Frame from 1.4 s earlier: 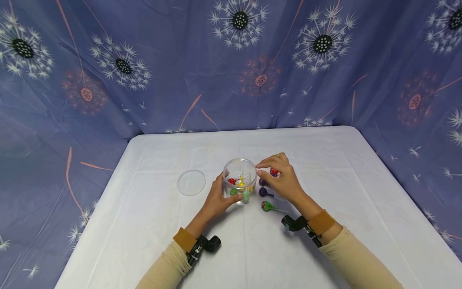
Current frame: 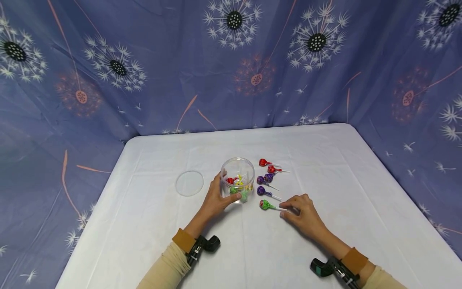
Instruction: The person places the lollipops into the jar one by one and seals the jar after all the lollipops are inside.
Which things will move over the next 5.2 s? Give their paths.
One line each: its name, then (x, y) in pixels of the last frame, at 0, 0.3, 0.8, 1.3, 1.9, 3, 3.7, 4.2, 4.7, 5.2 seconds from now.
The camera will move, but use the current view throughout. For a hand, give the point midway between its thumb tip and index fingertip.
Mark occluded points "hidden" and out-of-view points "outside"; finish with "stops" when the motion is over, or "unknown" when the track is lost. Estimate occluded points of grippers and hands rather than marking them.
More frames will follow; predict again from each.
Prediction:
green lollipop: (266, 205) (266, 205) (266, 205) (268, 203) (269, 175) (235, 168) (227, 176) (231, 179) (228, 189) (228, 189)
right hand: (285, 211) (284, 211) (285, 211) (288, 206) (289, 178) (253, 168) (241, 171) (236, 171) (238, 168) (259, 167)

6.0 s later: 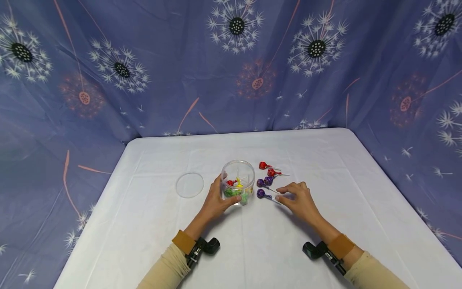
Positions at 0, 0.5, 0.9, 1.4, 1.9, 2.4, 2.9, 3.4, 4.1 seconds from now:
purple lollipop: (262, 193) (262, 193) (262, 193) (263, 195) (266, 186) (262, 171) (249, 165) (237, 168) hidden
right hand: (281, 195) (281, 201) (281, 202) (283, 200) (286, 191) (285, 174) (271, 167) (257, 167) (245, 171)

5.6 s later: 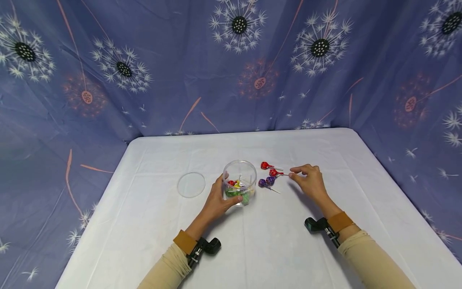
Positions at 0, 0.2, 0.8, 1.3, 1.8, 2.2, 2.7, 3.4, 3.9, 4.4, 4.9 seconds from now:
red lollipop: (274, 173) (274, 173) (274, 173) (274, 172) (275, 172) (275, 169) (271, 163) (254, 161) (243, 168) (243, 169) (244, 181)
right hand: (295, 172) (295, 172) (293, 174) (292, 176) (294, 175) (295, 169) (291, 163) (277, 159) (262, 161) (251, 161) (259, 158)

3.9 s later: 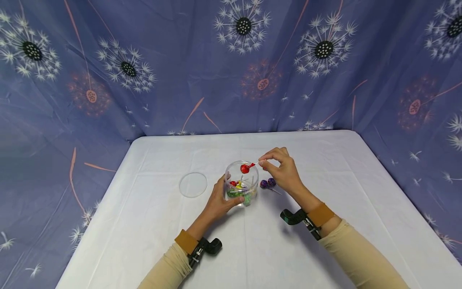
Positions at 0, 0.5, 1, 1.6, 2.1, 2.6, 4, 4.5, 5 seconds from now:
red lollipop: (245, 169) (245, 170) (246, 182) stops
purple lollipop: (264, 185) (264, 185) (264, 185) (264, 185) (264, 185) (265, 184) (270, 174) (269, 162) (255, 160)
right hand: (264, 162) (254, 162) (262, 159) (278, 169) (280, 180) (278, 189) (281, 178) (281, 165) (267, 161)

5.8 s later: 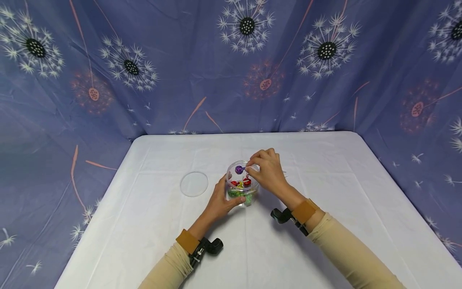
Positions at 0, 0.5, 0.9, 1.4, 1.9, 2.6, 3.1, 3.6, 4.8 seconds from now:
purple lollipop: (240, 169) (238, 169) (239, 179) stops
purple lollipop: (274, 181) (274, 181) (274, 181) (274, 181) (274, 181) (274, 181) (273, 181) (272, 178) (256, 162)
right hand: (251, 168) (248, 166) (247, 165) (265, 161) (278, 168) (284, 178) (284, 179) (283, 177) (267, 161)

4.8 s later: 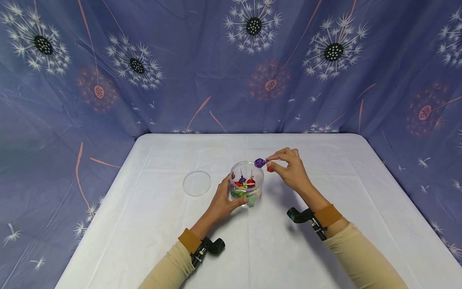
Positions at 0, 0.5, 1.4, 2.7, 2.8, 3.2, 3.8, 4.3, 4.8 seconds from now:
purple lollipop: (260, 163) (247, 168) (248, 181) stops
right hand: (271, 162) (257, 166) (259, 163) (287, 162) (287, 163) (289, 168) (288, 171) (288, 172) (291, 168)

